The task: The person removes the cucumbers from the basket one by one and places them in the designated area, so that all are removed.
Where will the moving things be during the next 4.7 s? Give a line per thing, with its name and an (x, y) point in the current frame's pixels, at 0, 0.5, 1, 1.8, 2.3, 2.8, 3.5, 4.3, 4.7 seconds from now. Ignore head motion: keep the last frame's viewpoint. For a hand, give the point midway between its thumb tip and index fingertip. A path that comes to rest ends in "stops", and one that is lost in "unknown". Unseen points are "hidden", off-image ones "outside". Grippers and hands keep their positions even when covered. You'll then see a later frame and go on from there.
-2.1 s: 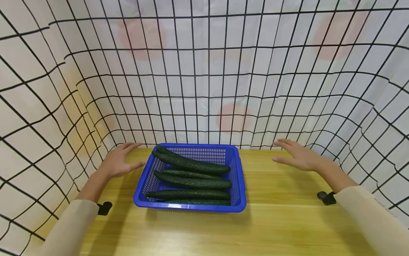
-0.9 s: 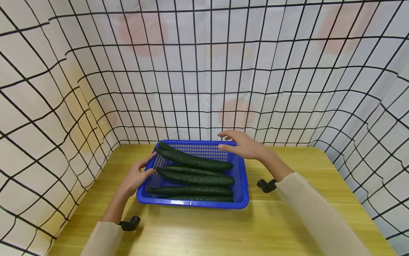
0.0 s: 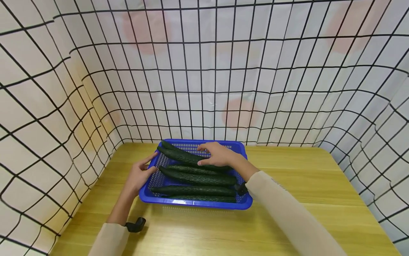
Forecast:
long dark green cucumber: (196, 160) (195, 161) (195, 159) (205, 149) (233, 149) (261, 148) (292, 157) (288, 162) (290, 164)
right hand: (200, 156) (198, 163) (198, 159) (208, 149) (235, 148) (263, 148) (293, 157) (287, 161) (287, 161)

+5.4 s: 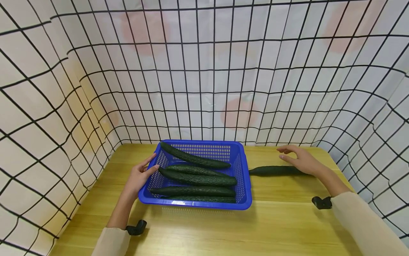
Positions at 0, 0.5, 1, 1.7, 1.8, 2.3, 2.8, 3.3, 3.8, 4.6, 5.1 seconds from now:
curved dark green cucumber: (194, 159) (194, 159) (194, 159) (194, 159) (194, 159) (194, 159) (194, 159) (195, 160) (195, 159) (199, 153) (204, 145)
right hand: (281, 153) (264, 142) (242, 139) (211, 142) (209, 143) (202, 149) (200, 158) (200, 161) (199, 160) (202, 151) (207, 144)

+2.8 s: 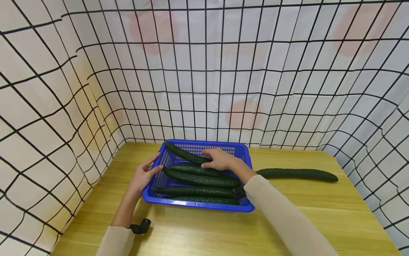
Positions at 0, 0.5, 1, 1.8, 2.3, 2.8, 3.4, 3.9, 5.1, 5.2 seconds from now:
curved dark green cucumber: (199, 159) (199, 161) (199, 159) (203, 153) (208, 146) (238, 146) (271, 151) (297, 161) (301, 180) (301, 180)
right hand: (204, 159) (204, 162) (203, 161) (206, 152) (212, 145) (241, 145) (273, 151) (298, 161) (301, 180) (300, 179)

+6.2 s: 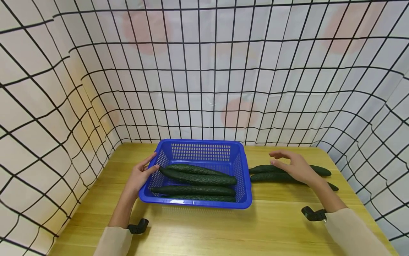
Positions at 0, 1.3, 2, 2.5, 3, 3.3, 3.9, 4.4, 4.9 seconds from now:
dark green cucumber: (199, 170) (199, 170) (199, 170) (199, 170) (199, 170) (199, 170) (202, 164) (204, 152) (227, 150)
right hand: (272, 158) (212, 145) (200, 154) (202, 165) (202, 170) (201, 169) (199, 163) (201, 153) (225, 150)

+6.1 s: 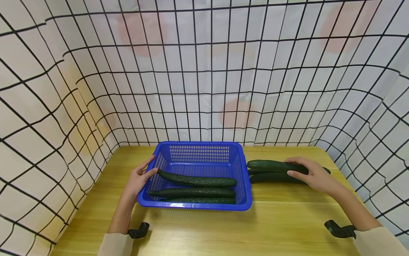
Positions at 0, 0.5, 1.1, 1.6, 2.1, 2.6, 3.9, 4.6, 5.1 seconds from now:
dark green cucumber: (291, 168) (295, 179) (296, 185) (295, 187) (295, 186) (297, 198) stops
right hand: (288, 166) (295, 177) (293, 184) (291, 185) (291, 183) (276, 170) (211, 167) (205, 179) (205, 182)

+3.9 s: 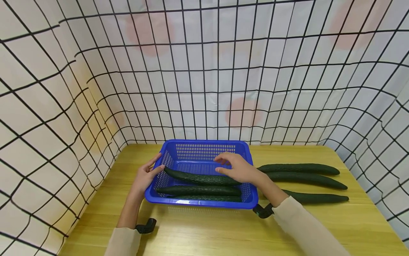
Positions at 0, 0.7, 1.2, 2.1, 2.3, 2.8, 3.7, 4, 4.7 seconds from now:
thick dark green cucumber: (203, 179) (203, 179) (204, 179) (203, 172) (203, 168) (216, 161) (266, 167) (283, 172) (307, 192)
right hand: (217, 165) (211, 178) (211, 180) (211, 172) (212, 168) (225, 161) (274, 168) (292, 175) (316, 194)

